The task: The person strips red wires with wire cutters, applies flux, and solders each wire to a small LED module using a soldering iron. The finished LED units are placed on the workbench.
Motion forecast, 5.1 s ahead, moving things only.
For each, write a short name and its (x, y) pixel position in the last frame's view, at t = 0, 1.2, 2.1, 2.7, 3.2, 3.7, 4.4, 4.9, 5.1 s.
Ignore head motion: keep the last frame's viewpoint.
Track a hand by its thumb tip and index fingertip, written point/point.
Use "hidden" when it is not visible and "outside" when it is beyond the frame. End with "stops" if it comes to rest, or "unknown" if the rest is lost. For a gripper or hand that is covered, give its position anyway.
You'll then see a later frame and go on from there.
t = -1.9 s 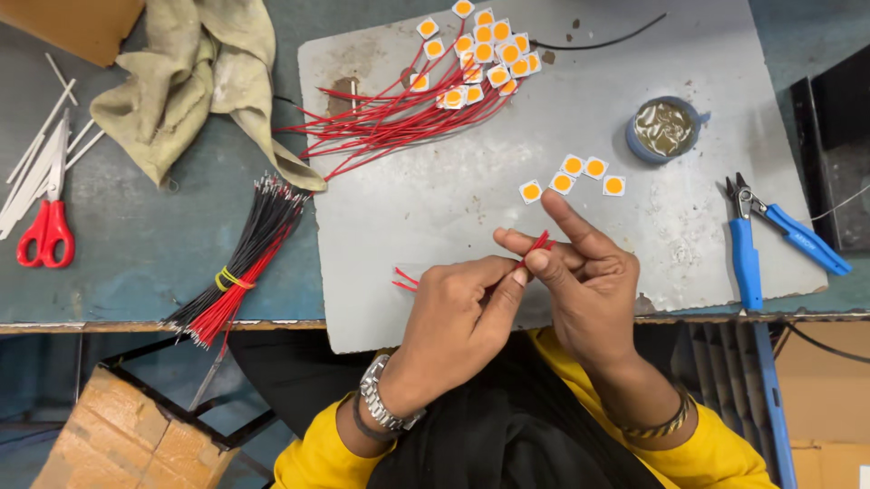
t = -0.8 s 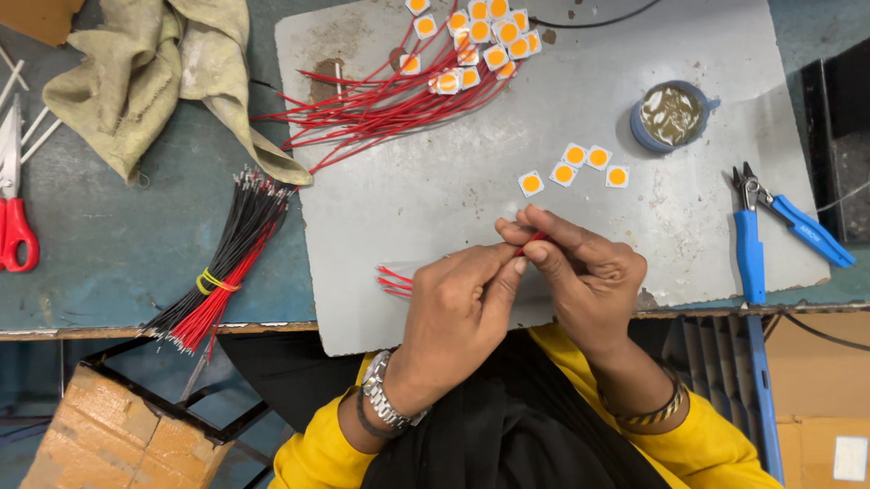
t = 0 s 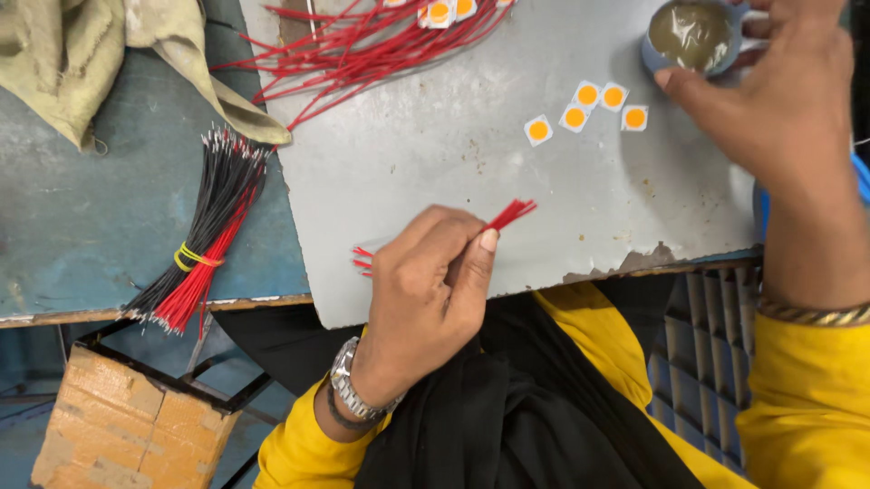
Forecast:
small bunch of red wires: (455, 244) (482, 274) (486, 272) (484, 268) (482, 262) stops
small blue flux cup: (691, 38) (586, 237) (588, 231) (587, 223) (582, 225) stops
left hand: (487, 234)/(484, 240) (516, 268)/(482, 295) (520, 261)/(491, 285) (521, 256)/(504, 273) (522, 248)/(490, 274) (524, 243)/(495, 265) (525, 235)/(496, 255) stops
right hand: (673, 81)/(741, 4) (559, 265)/(724, 257) (564, 260)/(728, 237) (566, 255)/(727, 218) (561, 257)/(718, 222) (558, 259)/(715, 226) (561, 253)/(723, 212) stops

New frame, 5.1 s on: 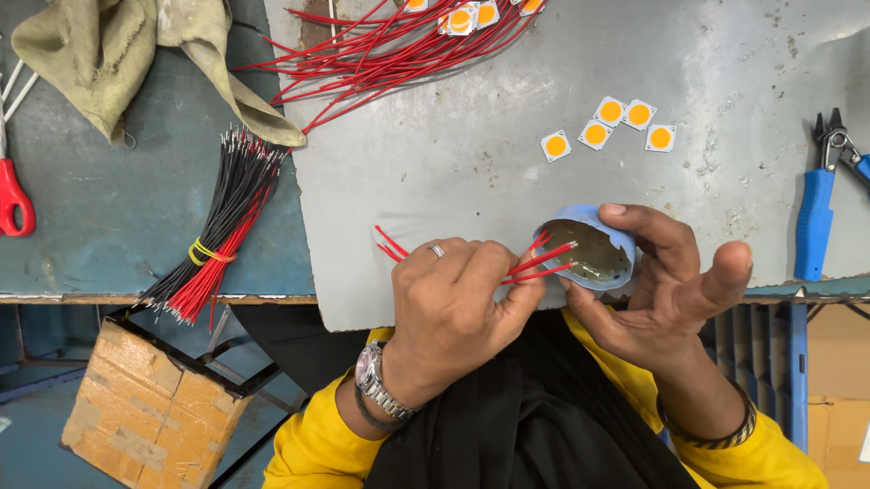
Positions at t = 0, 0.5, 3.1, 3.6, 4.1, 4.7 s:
small bunch of red wires: (483, 276) (482, 277) hidden (427, 129) (448, 171) (496, 178)
small blue flux cup: (585, 249) (586, 247) hidden (758, 75) stops
square white and yellow LED module: (555, 145) (555, 145) (555, 145) (555, 145) (555, 145) (596, 210)

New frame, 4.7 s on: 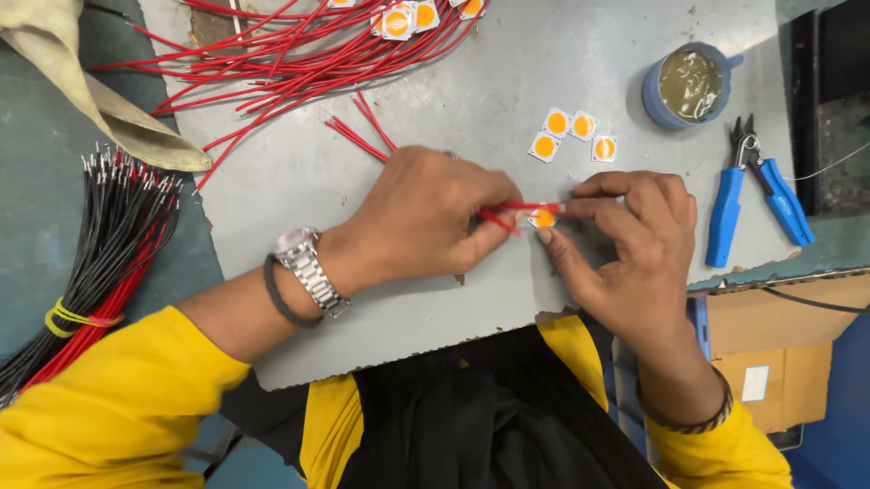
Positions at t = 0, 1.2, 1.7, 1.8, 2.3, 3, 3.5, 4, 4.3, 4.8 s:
small bunch of red wires: (442, 192) (402, 228) (410, 226) (414, 226) (418, 231) stops
square white and yellow LED module: (542, 217) (510, 233) (526, 229) (529, 228) (523, 229) (529, 229) stops
left hand: (508, 219)/(506, 206) (454, 270)/(464, 247) (475, 252)/(478, 237) (477, 251)/(482, 235) (475, 264)/(485, 237) stops
right hand: (553, 231)/(567, 210) outside unknown

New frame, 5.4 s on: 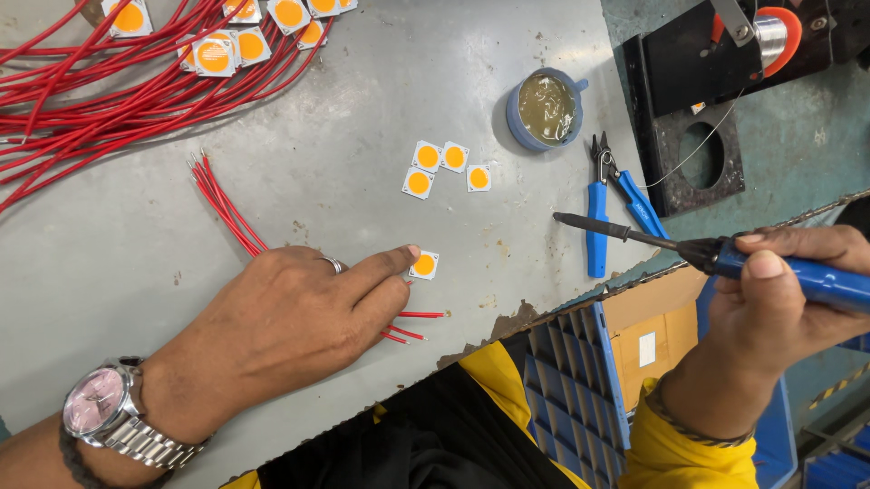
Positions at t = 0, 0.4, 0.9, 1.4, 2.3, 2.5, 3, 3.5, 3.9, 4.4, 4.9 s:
small bunch of red wires: (299, 281) (299, 279) (300, 280) (302, 281) (304, 278) (305, 278) (304, 279) (308, 281) (304, 281) (305, 282) (318, 279)
blue-handled soldering iron: (731, 258) (734, 257) (723, 276) (746, 268) (729, 208) (716, 200) (749, 208) (725, 243) (729, 242) (718, 260) (660, 241)
left hand: (367, 304)/(369, 287) (366, 306)/(375, 284) (366, 303)/(368, 287) (368, 302)/(369, 286) (364, 306)/(372, 283) (365, 304)/(373, 283) (365, 306)/(372, 284) (368, 300)/(373, 285) (369, 302)/(368, 288) (369, 302)/(369, 288) (378, 298)/(386, 274)
right hand: (769, 253)/(771, 262) (774, 249)/(777, 253) (752, 276)/(774, 271) (799, 269)/(794, 266) (770, 199)/(774, 203) (758, 186)/(754, 195) (794, 196)/(796, 204) (768, 242)/(757, 240) (778, 237)/(766, 239) (763, 258)/(749, 255) (694, 233)/(700, 234)

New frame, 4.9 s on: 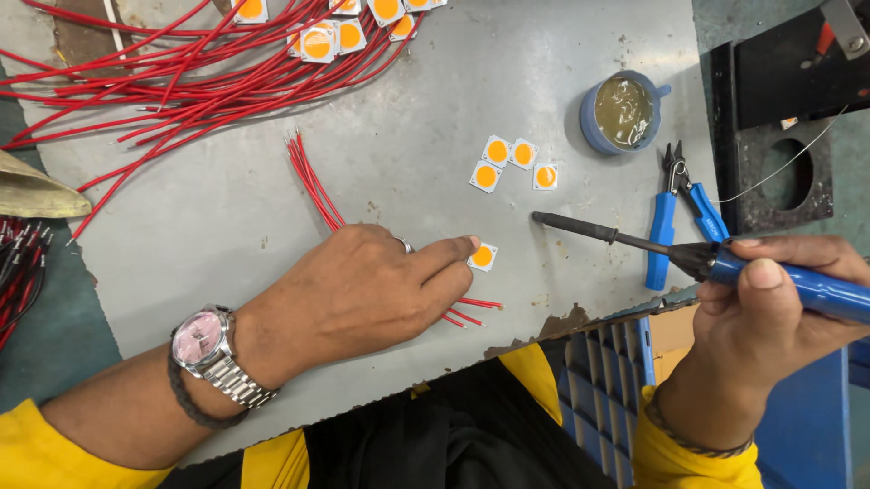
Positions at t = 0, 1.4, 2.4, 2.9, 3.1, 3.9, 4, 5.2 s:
small bunch of red wires: (374, 264) (390, 247) (400, 247) (405, 241) (397, 246) (398, 252) (390, 255) (344, 257)
square white and yellow LED module: (481, 255) (485, 245) (489, 243) (492, 239) (486, 244) (487, 245) (485, 249) (466, 257)
blue-handled soldering iron: (725, 265) (710, 98) (695, 78) (760, 172) (790, 200) (779, 211) (780, 216) (822, 301)
left hand: (427, 288)/(437, 266) (444, 273)/(450, 252) (451, 270)/(451, 254) (455, 267)/(453, 254) (449, 272)/(448, 257) (448, 281)/(453, 259) (443, 284)/(449, 261) (414, 309)/(421, 273)
right hand: (766, 260)/(771, 262) (728, 83)/(727, 80) (717, 53)/(713, 56) (793, 204)/(770, 181) (820, 231)/(790, 210) (815, 210)/(773, 217) (811, 205)/(771, 214) outside/(839, 316)

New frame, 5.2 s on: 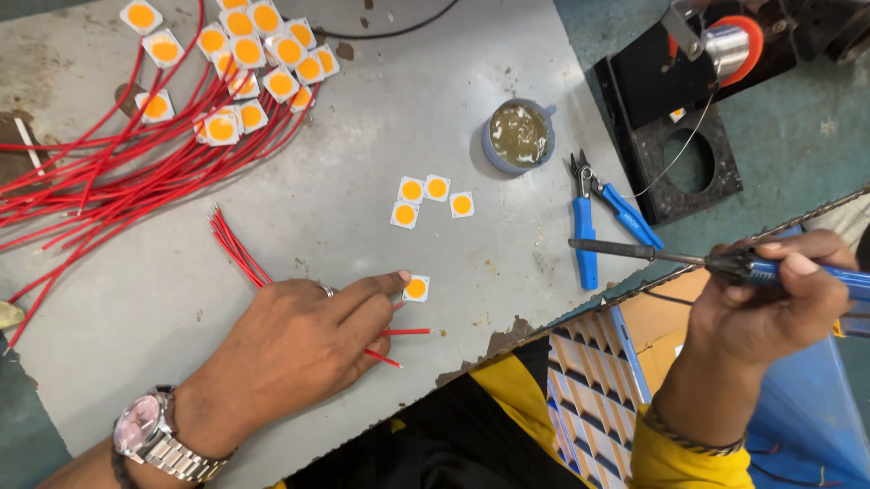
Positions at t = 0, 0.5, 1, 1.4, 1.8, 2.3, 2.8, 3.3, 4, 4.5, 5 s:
small bunch of red wires: (296, 310) (294, 310) (301, 311) (303, 312) (304, 310) (308, 308) (307, 307) (307, 307) (307, 307) (331, 301) (350, 292)
square white and yellow LED module: (416, 288) (416, 289) (420, 289) (422, 289) (422, 289) (424, 287) (424, 287) (425, 287) (424, 286) (430, 278) (435, 272)
blue-handled soldering iron: (759, 269) (746, 286) (741, 278) (750, 272) (755, 272) (760, 270) (761, 280) (757, 288) (761, 292) (728, 260) (634, 268)
left hand: (374, 346)/(374, 311) (374, 347)/(367, 318) (379, 347)/(368, 319) (381, 344)/(375, 311) (382, 337)/(375, 311) (378, 330)/(371, 312) (376, 328)/(373, 312) (376, 327)/(373, 311) (375, 326)/(373, 311) (386, 310)/(396, 283) (396, 304)/(404, 283)
right hand: (803, 266)/(776, 280) (800, 286)/(769, 297) (789, 278)/(764, 290) (799, 273)/(772, 283) (805, 268)/(776, 279) (811, 269)/(779, 278) (812, 282)/(783, 286) (804, 300)/(782, 289) (812, 303)/(790, 296) (771, 276)/(731, 265) (669, 269)/(661, 274)

